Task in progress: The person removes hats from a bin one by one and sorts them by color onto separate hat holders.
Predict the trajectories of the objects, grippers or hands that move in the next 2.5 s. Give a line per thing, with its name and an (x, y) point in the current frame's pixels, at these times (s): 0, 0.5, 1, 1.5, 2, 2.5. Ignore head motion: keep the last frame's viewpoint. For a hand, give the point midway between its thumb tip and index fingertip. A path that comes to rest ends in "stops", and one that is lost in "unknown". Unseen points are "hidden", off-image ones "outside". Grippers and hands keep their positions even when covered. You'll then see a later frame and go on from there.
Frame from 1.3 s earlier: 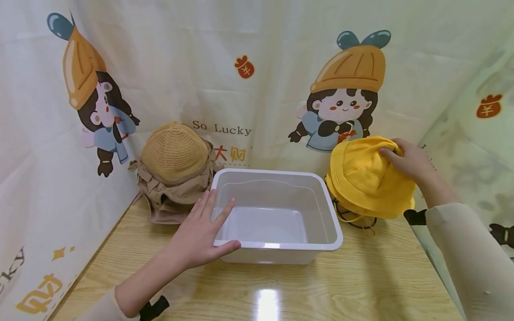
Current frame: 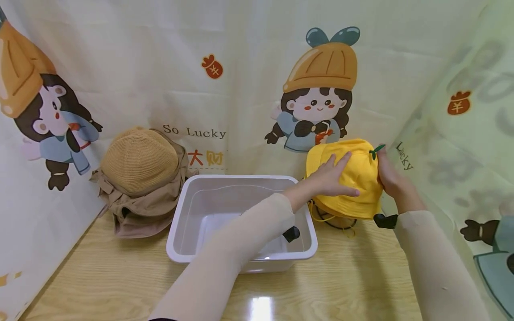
left hand: (358, 171) (344, 178) (348, 171) (348, 173) (335, 180) (337, 180)

